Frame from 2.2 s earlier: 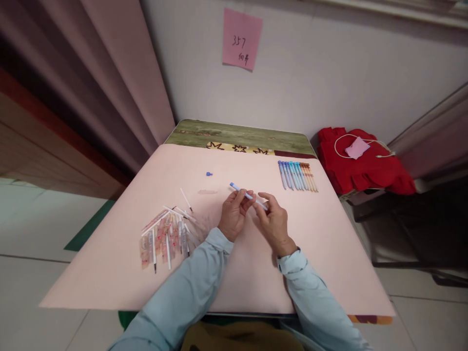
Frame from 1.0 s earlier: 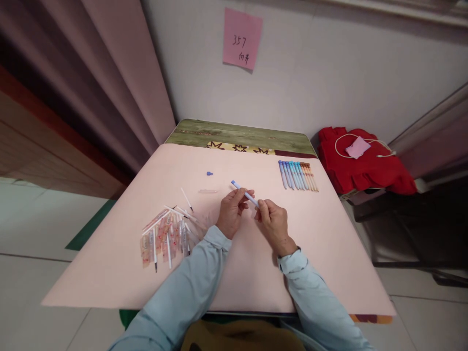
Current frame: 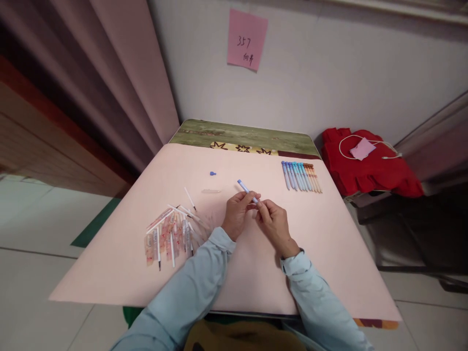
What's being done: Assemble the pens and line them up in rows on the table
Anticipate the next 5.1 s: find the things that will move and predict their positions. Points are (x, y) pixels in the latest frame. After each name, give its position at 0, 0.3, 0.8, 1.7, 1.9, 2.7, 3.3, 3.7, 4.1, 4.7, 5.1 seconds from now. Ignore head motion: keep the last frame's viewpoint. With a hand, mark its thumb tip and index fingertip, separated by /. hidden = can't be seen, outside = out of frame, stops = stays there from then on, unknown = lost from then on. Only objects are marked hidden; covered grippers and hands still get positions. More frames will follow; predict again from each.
blue pen: (249, 194) (249, 196) (248, 195) (249, 192) (247, 193) (244, 192) (245, 192) (252, 189) (262, 182) (278, 169) (279, 168)
small blue pen cap: (213, 174) (213, 174) (213, 174) (211, 170) (220, 169) (236, 175) (238, 177) (247, 175) (260, 167) (277, 159) (279, 160)
left hand: (254, 191)/(255, 195) (254, 193)/(256, 197) (253, 194)/(253, 198) (214, 173)/(215, 172) (222, 172)/(225, 171) (237, 176)/(242, 174) (241, 174)/(245, 174) (253, 168)/(249, 167) (253, 183)/(251, 181) (266, 227)/(270, 227) (266, 226)/(270, 229)
right hand: (259, 203)/(256, 212) (255, 207)/(254, 207) (253, 207)/(254, 210) (256, 204)/(255, 206) (256, 203)/(254, 205) (255, 203)/(253, 204) (256, 202)/(254, 203) (261, 200)/(260, 199) (270, 193)/(270, 195) (284, 178)/(283, 180) (284, 177)/(284, 178)

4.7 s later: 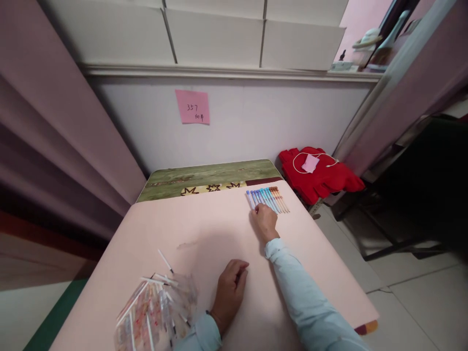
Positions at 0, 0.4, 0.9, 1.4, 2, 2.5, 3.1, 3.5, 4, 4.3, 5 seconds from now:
pile of pen barrels and refills: (155, 312) (155, 312) (155, 312) (155, 312) (155, 312) (155, 312) (170, 310) (175, 299) (175, 296) (172, 301) (169, 303)
translucent pink pen tube: (187, 245) (187, 245) (187, 245) (187, 245) (187, 245) (187, 245) (192, 248) (206, 257) (199, 256) (201, 258) (204, 263)
left hand: (247, 272)/(251, 270) (247, 271)/(251, 272) (247, 272)/(251, 272) (247, 274)/(251, 271) (248, 307)/(253, 305) (152, 315)/(153, 307) (176, 338)/(136, 312) (190, 333)/(159, 296) (194, 322)/(161, 290) (172, 319)/(145, 301) (153, 323)/(135, 307)
right hand: (256, 211)/(257, 212) (257, 209)/(257, 209) (251, 238)/(257, 249) (254, 254)/(259, 264) (255, 260)/(260, 266) (256, 262)/(259, 266) (196, 252)/(196, 247) (211, 259)/(211, 260) (199, 255)/(197, 253) (185, 250)/(188, 251) (220, 230)/(222, 233)

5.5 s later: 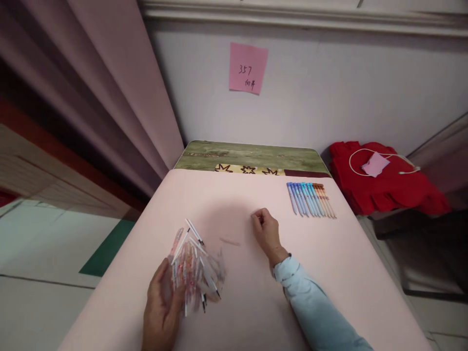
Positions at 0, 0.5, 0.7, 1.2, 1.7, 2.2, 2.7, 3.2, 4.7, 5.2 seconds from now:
clear pink pen barrel: hidden hidden hidden hidden hidden hidden hidden (177, 244) (151, 256) (154, 254)
white pen refill: hidden hidden hidden hidden hidden hidden hidden hidden (193, 232) (214, 225)
left hand: (182, 282)/(168, 260) (178, 284)/(169, 264) (175, 286)/(170, 267) (174, 286)/(170, 267) (169, 287)/(170, 268) (167, 287)/(168, 268) (163, 288)/(166, 269) (171, 250)/(169, 249) (151, 257)/(152, 252) (151, 257)/(153, 251)
right hand: (255, 216)/(254, 219) (255, 218)/(252, 220) (257, 218)/(254, 219) (256, 220)/(252, 216) (250, 221)/(249, 220) (250, 223)/(248, 221) (249, 223)/(247, 223) (253, 221)/(251, 221) (201, 235)/(202, 229) (218, 228)/(216, 228)

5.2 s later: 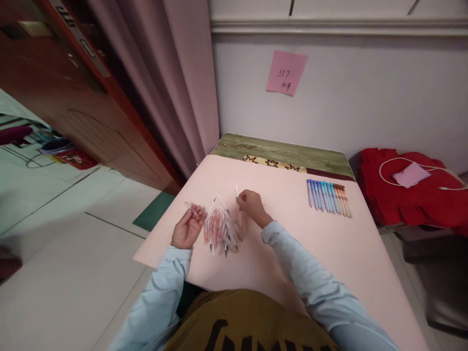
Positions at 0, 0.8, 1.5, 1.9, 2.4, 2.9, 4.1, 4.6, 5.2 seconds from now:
clear pink pen barrel: (194, 209) (207, 196) (205, 196) (205, 197) (205, 197) (221, 194) (227, 207) (246, 221) (231, 219)
white pen refill: (238, 198) (261, 214) (262, 214) (268, 218) (269, 224) (273, 224) (285, 226) (286, 238) (295, 242)
left hand: (192, 210)/(194, 206) (208, 196)/(207, 197) (207, 193)/(206, 196) unknown
right hand: (241, 201)/(239, 201) (266, 208)/(266, 214) (262, 213)/(263, 214) (271, 212)/(268, 219) (272, 213)/(268, 223) (276, 213)/(271, 219) (288, 226)/(285, 225) (293, 243)/(287, 237) (309, 239)/(298, 241)

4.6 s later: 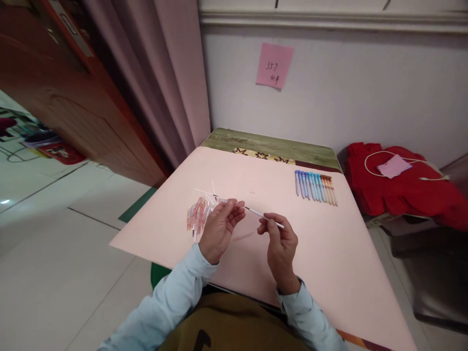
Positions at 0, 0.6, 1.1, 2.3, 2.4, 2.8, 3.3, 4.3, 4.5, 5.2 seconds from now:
clear pink pen barrel: (225, 201) (210, 199) (246, 232) (247, 229) (247, 229) (243, 216) (247, 210) (221, 199) (222, 198) (235, 199)
white pen refill: (264, 216) (274, 222) (280, 219) (274, 227) (272, 228) (256, 214) (256, 205) (246, 215) (246, 216) (248, 212)
translucent pink pen grip section: (244, 236) (244, 236) (243, 237) (258, 240) (257, 240) (253, 228) (262, 218) (256, 225) (256, 226) (256, 220)
left hand: (234, 201)/(236, 202) (217, 201)/(217, 201) (251, 235)/(245, 235) (261, 241)/(260, 242) (261, 241)/(260, 242) (258, 219)/(257, 222) (261, 211)/(259, 216) (225, 195)/(228, 197) (227, 195)/(230, 198) (245, 204)/(242, 201)
right hand: (271, 221)/(265, 217) (287, 217)/(278, 221) (295, 216)/(284, 218) (287, 215)/(279, 223) (285, 215)/(277, 222) (276, 217)/(268, 214) (260, 221)/(263, 220) (253, 225)/(254, 228) (253, 226)/(254, 229) (257, 223)/(256, 224)

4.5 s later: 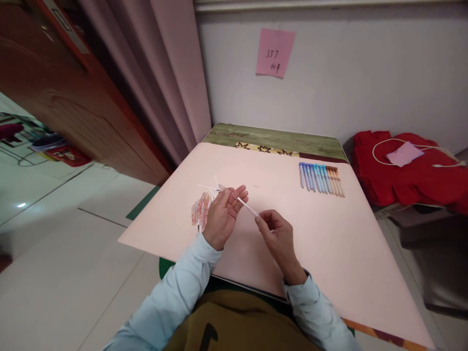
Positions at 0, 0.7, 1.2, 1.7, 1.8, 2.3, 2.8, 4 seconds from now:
clear pink pen barrel: (225, 191) (239, 192) (241, 192) (243, 193) (244, 193) (242, 191) (242, 192) (250, 175)
white pen refill: (250, 209) (252, 204) (250, 202) (251, 203) (251, 203) (250, 202) (250, 203) (258, 182)
translucent pink pen grip section: (260, 218) (261, 213) (257, 211) (259, 212) (259, 212) (257, 210) (257, 210) (264, 184)
left hand: (230, 189)/(233, 191) (249, 196)/(245, 194) (250, 197)/(248, 197) (251, 197)/(250, 199) (251, 197)/(250, 198) (249, 196)/(249, 195) (249, 197)/(250, 195) (256, 176)/(254, 177)
right hand: (258, 218)/(259, 221) (261, 215)/(261, 217) (261, 215)/(258, 219) (265, 213)/(257, 223) (265, 212)/(256, 224) (262, 214)/(258, 221) (259, 215)/(259, 220) (268, 186)/(265, 190)

